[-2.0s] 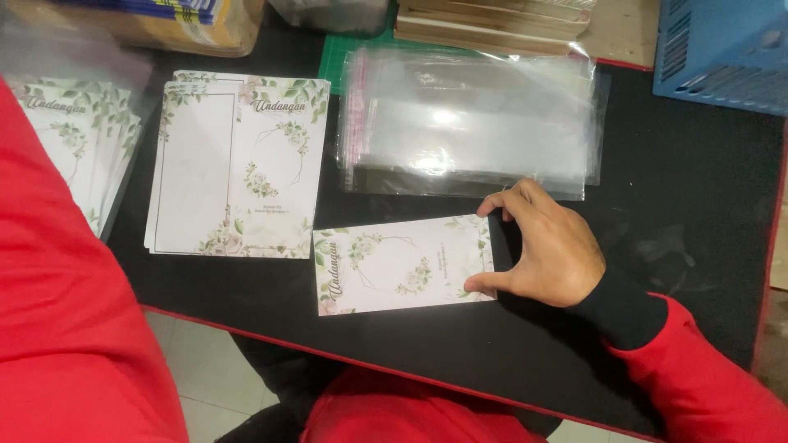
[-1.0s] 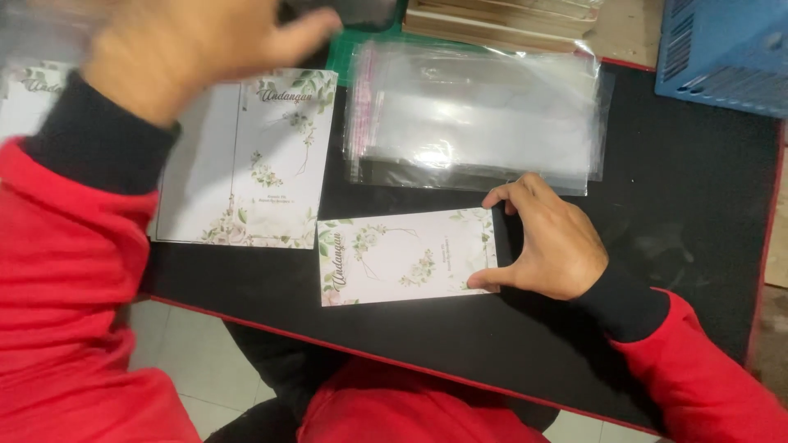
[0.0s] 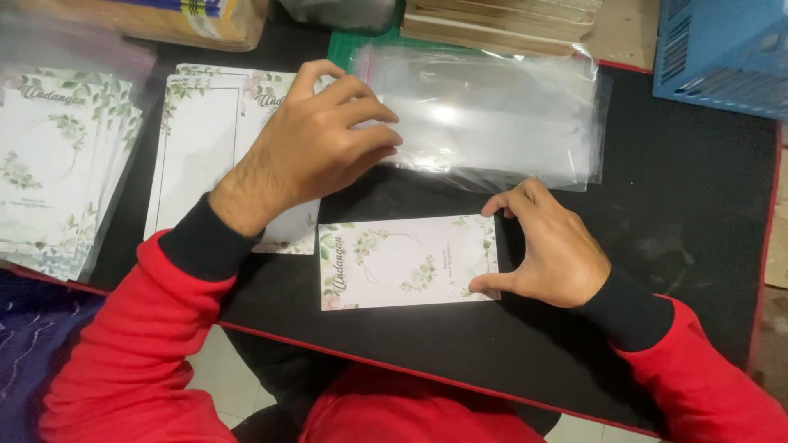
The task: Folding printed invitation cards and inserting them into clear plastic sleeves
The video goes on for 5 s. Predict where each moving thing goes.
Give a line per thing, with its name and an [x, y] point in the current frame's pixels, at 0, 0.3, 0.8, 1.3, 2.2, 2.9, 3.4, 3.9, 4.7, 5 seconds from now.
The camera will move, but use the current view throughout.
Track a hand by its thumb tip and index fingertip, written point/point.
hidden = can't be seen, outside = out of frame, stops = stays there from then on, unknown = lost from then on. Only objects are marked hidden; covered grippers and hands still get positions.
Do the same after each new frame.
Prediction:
folded floral invitation card: [409, 262] [409, 263] [409, 263] [393, 268] [393, 268] [393, 268] [400, 264] [424, 250] [439, 231] [454, 227]
clear plastic sleeve: [478, 117] [466, 125] [407, 194] [366, 206] [374, 214] [323, 276] [265, 281] [267, 273] [277, 273] [275, 274]
left hand: [394, 139]/[389, 139] [361, 160]/[358, 151] [340, 287]/[333, 241] [261, 276]/[241, 251] [256, 279]/[242, 262] [228, 255]/[189, 205] [202, 259]/[152, 207] [202, 229]/[150, 185] [215, 222]/[191, 185] [211, 225]/[188, 204]
right hand: [475, 293]/[487, 215] [475, 293]/[487, 220] [471, 268]/[481, 218] [398, 241]/[381, 195] [365, 188]/[371, 174] [381, 203]/[386, 201] [417, 294]/[419, 221] [452, 251]/[462, 232] [444, 273]/[474, 202] [457, 261]/[497, 195]

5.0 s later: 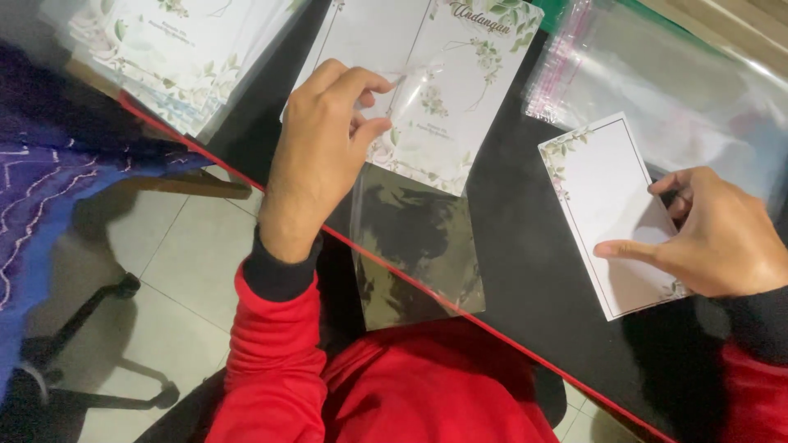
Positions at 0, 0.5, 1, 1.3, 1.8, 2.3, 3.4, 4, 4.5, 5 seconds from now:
folded floral invitation card: [612, 217] [643, 205] [602, 189] [577, 179] [588, 175] [670, 53] [499, 50] [491, 52] [487, 63] [470, 91]
clear plastic sleeve: [415, 203] [413, 191] [418, 184] [422, 186] [427, 207] [435, 218] [436, 194] [430, 193] [432, 189] [439, 189]
left hand: [389, 126]/[388, 92] [380, 113]/[360, 24] [379, 94]/[379, 93] [382, 83]/[380, 70] [425, 122]/[430, 95] [454, 142]/[454, 144] [449, 79]/[443, 74] [436, 71]/[419, 65] [437, 71]/[419, 54] [437, 72]/[421, 59]
right hand: [602, 252]/[665, 199] [672, 223]/[667, 188] unknown

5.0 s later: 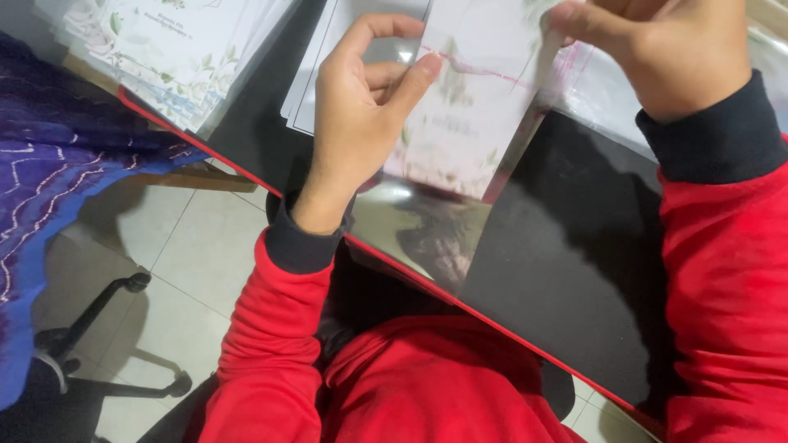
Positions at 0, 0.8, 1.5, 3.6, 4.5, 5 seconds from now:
folded floral invitation card: [474, 80] [433, 184] [452, 202] [232, 47] hidden hidden
clear plastic sleeve: [441, 185] [443, 191] [455, 198] [235, 48] hidden hidden
left hand: [437, 61]/[421, 47] [439, 64]/[426, 46] [436, 84]/[440, 76] [179, 64]/[170, 52] unknown
right hand: [549, 22]/[594, 14] [505, 59]/[492, 88] [537, 75]/[535, 81] [446, 105]/[449, 99] [422, 166]/[414, 150] [503, 238]/[490, 190]

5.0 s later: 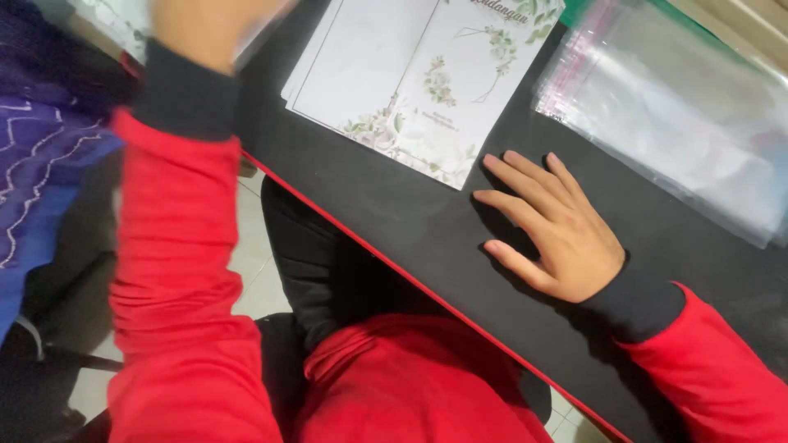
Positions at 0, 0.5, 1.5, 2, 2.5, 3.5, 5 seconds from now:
floral invitation card with blue-cornered inside: [412, 64] [412, 64] hidden hidden [536, 139] [557, 237] [515, 282]
right hand: [488, 242]/[479, 193] [487, 243]/[481, 193] [484, 240]/[478, 190] [487, 243]/[490, 183] [555, 201]/[745, 150] [591, 294]/[612, 235] [608, 279]/[604, 219]

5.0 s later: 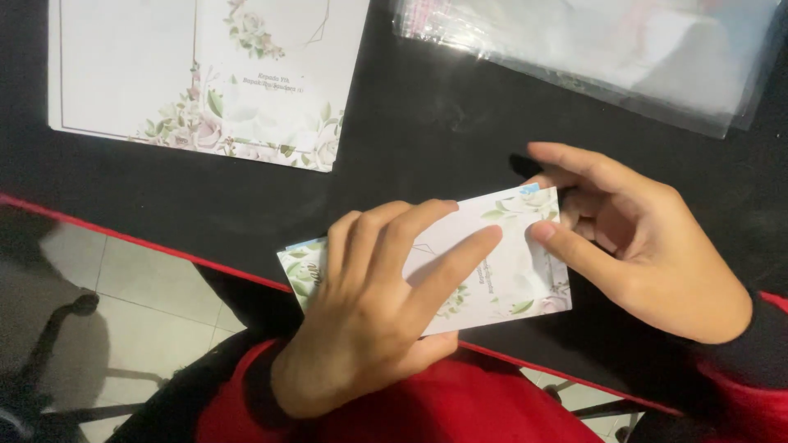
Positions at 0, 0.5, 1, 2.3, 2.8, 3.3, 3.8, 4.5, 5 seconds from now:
floral invitation card with blue-cornered inside: [431, 265] [442, 263] [439, 251] [485, 203] [484, 197] [481, 199] [466, 199] [467, 194] [465, 190]
left hand: [450, 318]/[490, 234] [462, 300]/[508, 231] [453, 253]/[493, 195] [504, 276]/[489, 140] [518, 272]/[471, 135] [520, 283]/[474, 138] [471, 263]/[471, 150] [490, 241]/[476, 146] [497, 238]/[476, 137]
right hand: [538, 235]/[523, 155] [539, 261]/[540, 188] [535, 263]/[564, 179] [564, 261]/[579, 134] [569, 259]/[577, 126] [569, 261]/[574, 124] [552, 275]/[572, 115] [547, 249]/[547, 183] [556, 236]/[575, 166]

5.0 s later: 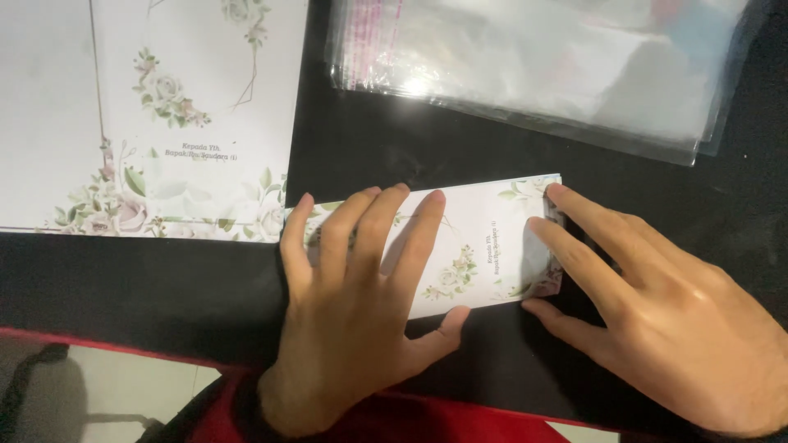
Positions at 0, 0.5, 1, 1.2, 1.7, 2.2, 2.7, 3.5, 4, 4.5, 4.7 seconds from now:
floral invitation card with blue-cornered inside: [427, 252] [429, 250] [429, 251] [429, 255] [441, 258] [432, 249] [431, 249] [430, 250] [430, 253] [447, 245] [443, 244]
left hand: [467, 302]/[431, 201] [471, 302]/[431, 210] [484, 311]/[434, 212] [454, 333]/[444, 218] [546, 212]/[526, 167] [541, 196]/[512, 181] [523, 173]/[515, 182] [511, 193]/[511, 173] [508, 196]/[513, 177] [462, 322]/[429, 209] [446, 320]/[405, 223]
right hand: [529, 294]/[542, 222] [542, 289]/[555, 194] [537, 294]/[550, 213] [538, 301]/[555, 212] [545, 302]/[555, 211] [539, 293]/[557, 200] [537, 284]/[556, 199] [539, 281]/[551, 198] [535, 284]/[545, 199] [557, 292]/[553, 203] [557, 295]/[550, 201]

